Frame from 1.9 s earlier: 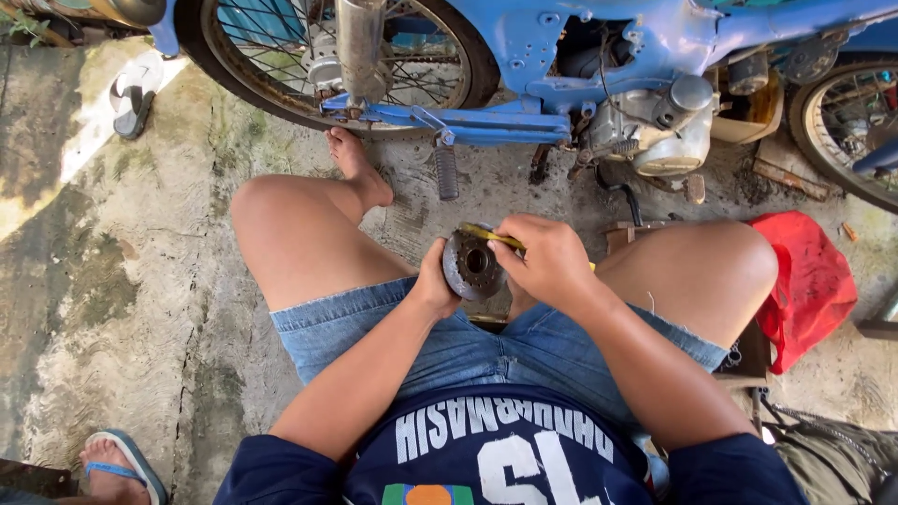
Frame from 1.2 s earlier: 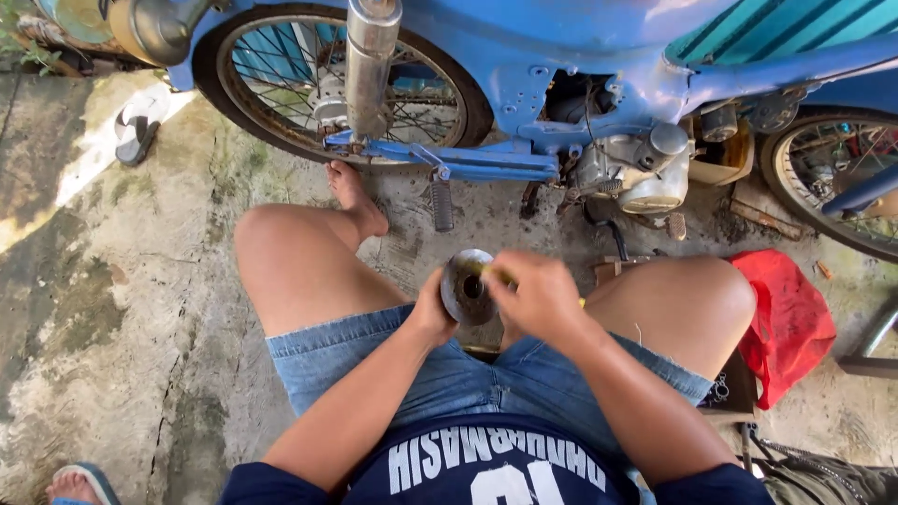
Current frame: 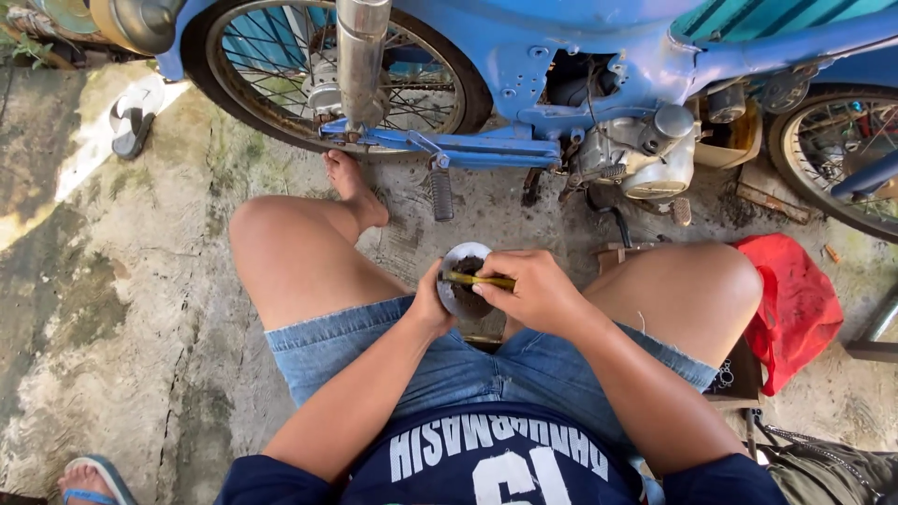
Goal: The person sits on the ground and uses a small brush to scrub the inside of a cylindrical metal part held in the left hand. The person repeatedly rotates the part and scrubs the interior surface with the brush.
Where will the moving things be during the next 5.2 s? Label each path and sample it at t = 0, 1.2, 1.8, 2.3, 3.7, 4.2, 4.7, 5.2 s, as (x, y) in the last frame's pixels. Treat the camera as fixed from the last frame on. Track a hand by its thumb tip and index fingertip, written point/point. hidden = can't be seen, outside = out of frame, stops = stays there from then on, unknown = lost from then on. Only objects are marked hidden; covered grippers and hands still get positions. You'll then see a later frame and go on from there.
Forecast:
round metal clutch hub with toothed center: (466, 281) (469, 267) (470, 276) (467, 269) (447, 247) stops
small yellow-handled brush: (502, 283) (510, 262) (510, 269) (506, 262) (501, 284) (513, 268) (522, 246) (508, 267)
left hand: (455, 251)/(466, 269) (461, 246)/(449, 284) (450, 238)/(450, 266) (435, 234)/(444, 253) (405, 233)/(428, 232) (405, 238)/(430, 235) stops
right hand: (477, 278)/(489, 288) (487, 260)/(491, 266) (482, 272)/(494, 276) (482, 265)/(492, 265) (484, 287)/(492, 289) (494, 271)/(504, 273) (506, 246)/(512, 251) (485, 281)/(494, 272)

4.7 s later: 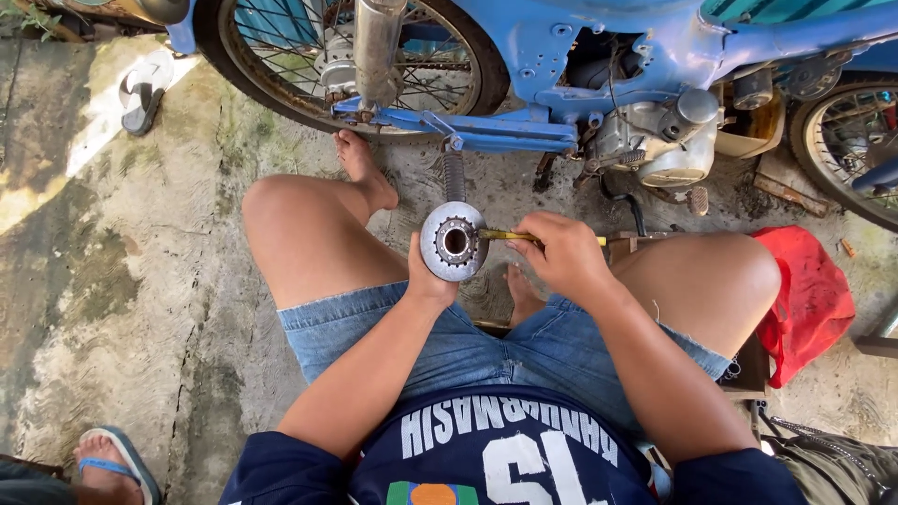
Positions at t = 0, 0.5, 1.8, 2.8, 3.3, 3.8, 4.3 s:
round metal clutch hub with toothed center: (455, 241) (454, 243) (475, 256) (470, 261) (472, 258) (480, 252) (474, 251)
small yellow-handled brush: (528, 237) (513, 258) (526, 263) (530, 262) (527, 262) (538, 253) (538, 242)
left hand: (410, 233)/(439, 224) (410, 231)/(440, 224) (417, 233)/(447, 227) (421, 234)/(452, 232) (423, 232)/(453, 230) (425, 227)/(455, 226) (427, 225)/(458, 227)
right hand: (512, 237)/(517, 242) (490, 271)/(499, 263) (499, 274)/(519, 276) (497, 277)/(517, 277) (494, 277)/(515, 276) (508, 262)/(526, 264) (511, 243)/(524, 254)

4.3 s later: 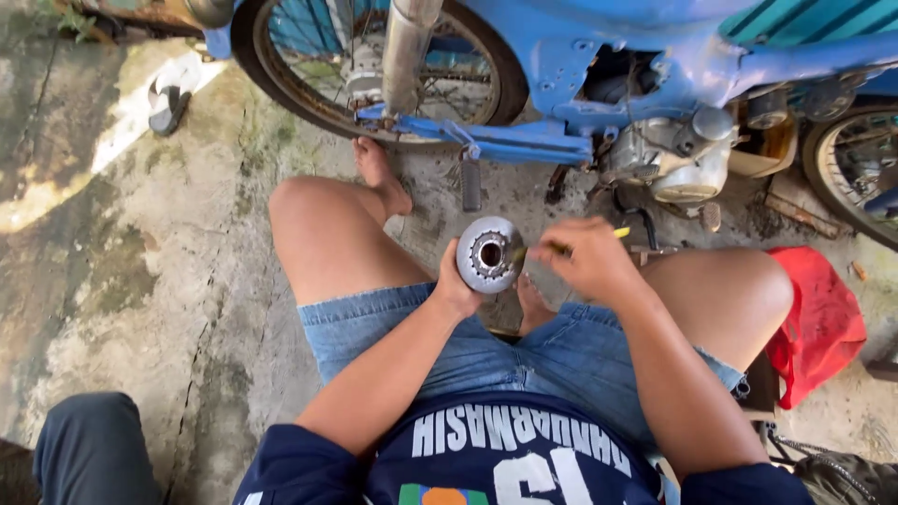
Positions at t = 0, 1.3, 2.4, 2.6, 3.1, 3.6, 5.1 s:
left hand: (444, 226)/(475, 230) (448, 221)/(477, 230) (453, 224)/(482, 236) (453, 223)/(483, 235) (454, 221)/(484, 235) (458, 217)/(488, 234) (464, 221)/(490, 239)

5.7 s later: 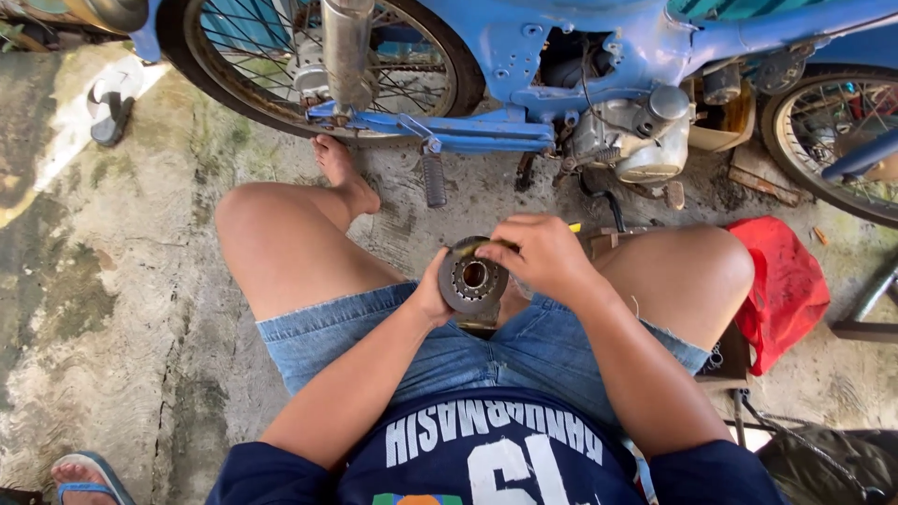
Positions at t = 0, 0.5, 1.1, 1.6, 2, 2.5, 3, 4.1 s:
small yellow-handled brush: (511, 243) (518, 249) (511, 260) (507, 267) (497, 281) (519, 248) (504, 265) (533, 235)
left hand: (446, 232)/(471, 248) (452, 233)/(476, 248) (457, 238)/(481, 251) (456, 242)/(480, 254) (458, 238)/(487, 249) (464, 238)/(487, 248) (456, 236)/(483, 255) (454, 242)/(470, 248)
right hand: (478, 246)/(500, 255) (489, 250)/(513, 260) (475, 260)/(503, 273) (476, 265)/(503, 281) (465, 289)/(493, 288) (493, 246)/(524, 264) (470, 264)/(501, 277) (509, 231)/(530, 249)

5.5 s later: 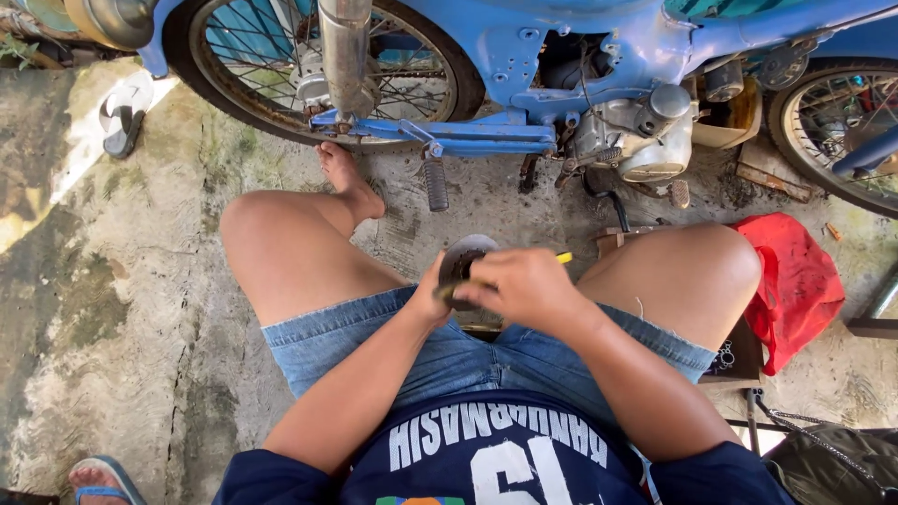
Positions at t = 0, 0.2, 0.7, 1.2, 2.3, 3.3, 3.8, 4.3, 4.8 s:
round metal clutch hub with toothed center: (469, 271) (466, 260) (457, 253) (463, 262) (468, 261) (479, 275) (473, 275) (475, 277) (462, 250)
small yellow-handled brush: (491, 282) (488, 286) (522, 259) (496, 253) (486, 270) (512, 245) (490, 281) (504, 273) (506, 267)
left hand: (450, 240)/(487, 255) (486, 303)/(460, 257) (472, 280)/(460, 247) (465, 260)/(467, 241) (445, 239)/(468, 239) (448, 246)/(472, 244) (446, 243)/(473, 240) (445, 242)/(473, 238) (436, 240)/(465, 235)
right hand: (460, 292)/(487, 287) (456, 298)/(486, 295) (495, 269)/(525, 267) (468, 257)/(491, 260) (456, 271)/(480, 278) (477, 247)/(510, 257) (460, 292)/(491, 289) (467, 282)/(498, 279) (478, 273)/(509, 276)

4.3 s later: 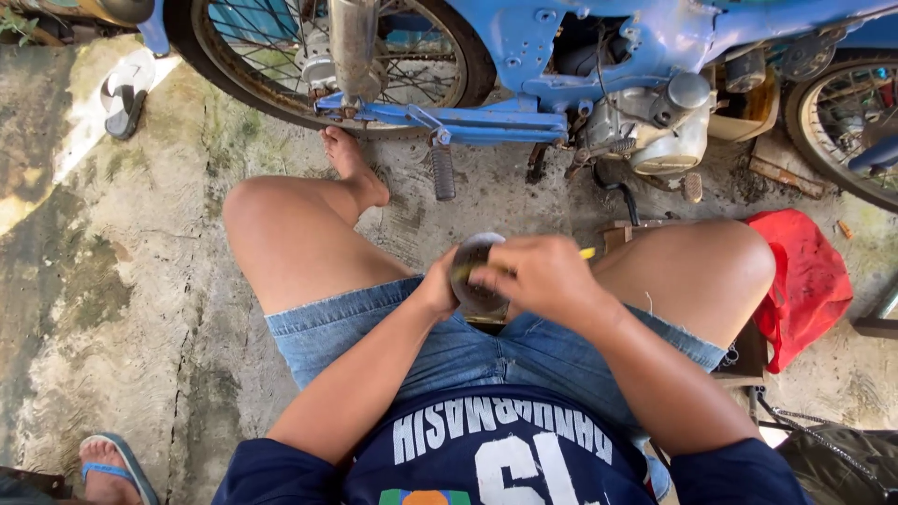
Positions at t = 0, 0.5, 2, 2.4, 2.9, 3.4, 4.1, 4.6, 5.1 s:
round metal clutch hub with toothed center: (480, 272) (467, 245) (455, 252) (458, 258) (461, 253) stops
small yellow-handled brush: (511, 269) (513, 263) (533, 256) (516, 279) (532, 246) (514, 279) (517, 273) (531, 256) (520, 274)
left hand: (450, 237)/(478, 232) (441, 234)/(471, 229) (439, 235)/(476, 226) (443, 237)/(479, 228) (439, 240)/(477, 228) (438, 243)/(477, 230) (438, 243)/(480, 227) (436, 231)/(470, 205) (435, 226)/(484, 210)
right hand: (473, 278)/(505, 276) (484, 269)/(515, 272) (498, 267)/(527, 265) (484, 290)/(517, 286) (504, 257)/(536, 253) (485, 300)/(517, 289) (487, 292)/(517, 284) (497, 266)/(525, 265) (486, 290)/(513, 282)

